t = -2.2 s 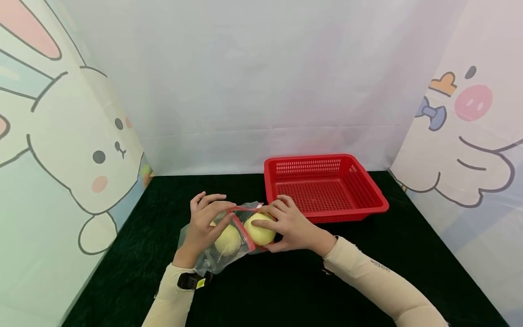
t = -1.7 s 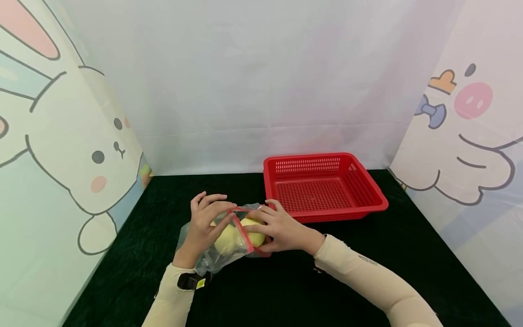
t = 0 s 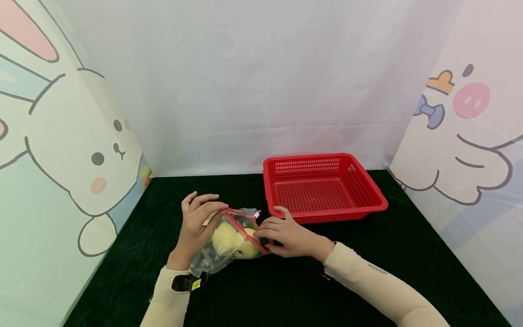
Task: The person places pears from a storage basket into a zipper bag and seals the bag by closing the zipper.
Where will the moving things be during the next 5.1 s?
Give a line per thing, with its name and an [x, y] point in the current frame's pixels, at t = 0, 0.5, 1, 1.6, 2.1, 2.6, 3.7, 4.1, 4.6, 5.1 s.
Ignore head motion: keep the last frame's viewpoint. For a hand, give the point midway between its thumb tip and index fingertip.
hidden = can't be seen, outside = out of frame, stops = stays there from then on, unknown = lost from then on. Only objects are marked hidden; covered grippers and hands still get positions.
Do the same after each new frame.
clear zipper bag with red seal: [227, 241] [227, 241] [227, 241] [226, 238] [226, 234] [227, 231] [244, 226] stops
pale yellow pear: [248, 243] [248, 243] [248, 243] [247, 241] [228, 243] [236, 240] [256, 231] [257, 232] stops
right hand: [260, 245] [270, 247] [271, 251] [269, 243] [270, 219] [269, 205] [275, 189] [275, 192] stops

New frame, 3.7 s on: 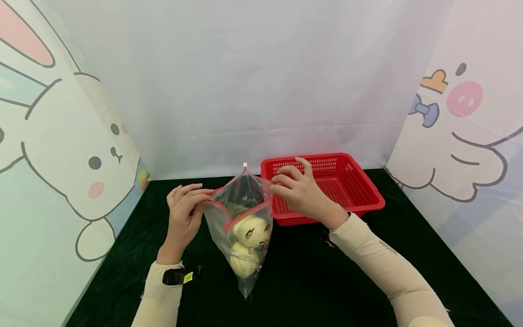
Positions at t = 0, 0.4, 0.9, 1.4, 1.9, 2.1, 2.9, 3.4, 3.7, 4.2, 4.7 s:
left hand: [207, 202] [210, 203] [211, 203] [208, 190] [222, 170] [233, 168] [244, 174] [243, 173] [243, 174] [240, 174] [221, 175]
right hand: [273, 190] [273, 193] [274, 194] [274, 194] [274, 196] [273, 196] [272, 199] [264, 211] [243, 236] [238, 240] [252, 233]

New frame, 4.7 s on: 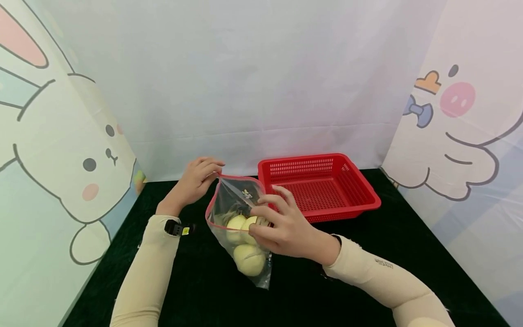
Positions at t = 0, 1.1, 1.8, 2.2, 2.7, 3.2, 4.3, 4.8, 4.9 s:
left hand: [218, 176] [186, 198] [186, 199] [186, 198] [179, 202] [179, 206] [181, 207] stops
right hand: [250, 234] [290, 193] [288, 185] [289, 186] [289, 187] [290, 189] [227, 200] [198, 209] [195, 209]

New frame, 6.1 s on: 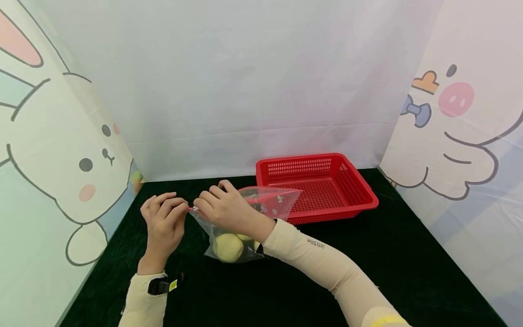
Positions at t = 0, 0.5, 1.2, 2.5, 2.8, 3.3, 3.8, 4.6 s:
left hand: [184, 209] [179, 211] [175, 213] [168, 218] [166, 218] [167, 218] [181, 213] [184, 215]
right hand: [194, 208] [207, 207] [232, 202] [278, 194] [284, 190] [283, 192] [276, 200] [268, 200]

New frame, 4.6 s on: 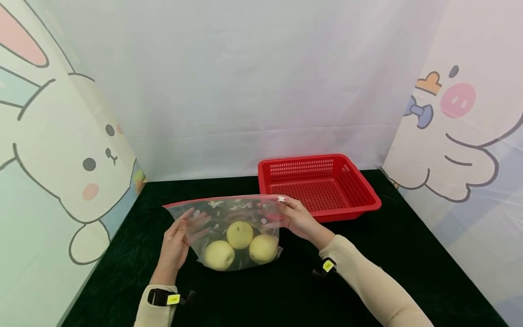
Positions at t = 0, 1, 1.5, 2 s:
clear zipper bag with red seal: [233, 231] [226, 218] stops
left hand: [187, 215] [188, 193] [188, 193] [192, 197]
right hand: [271, 201] [256, 177] stops

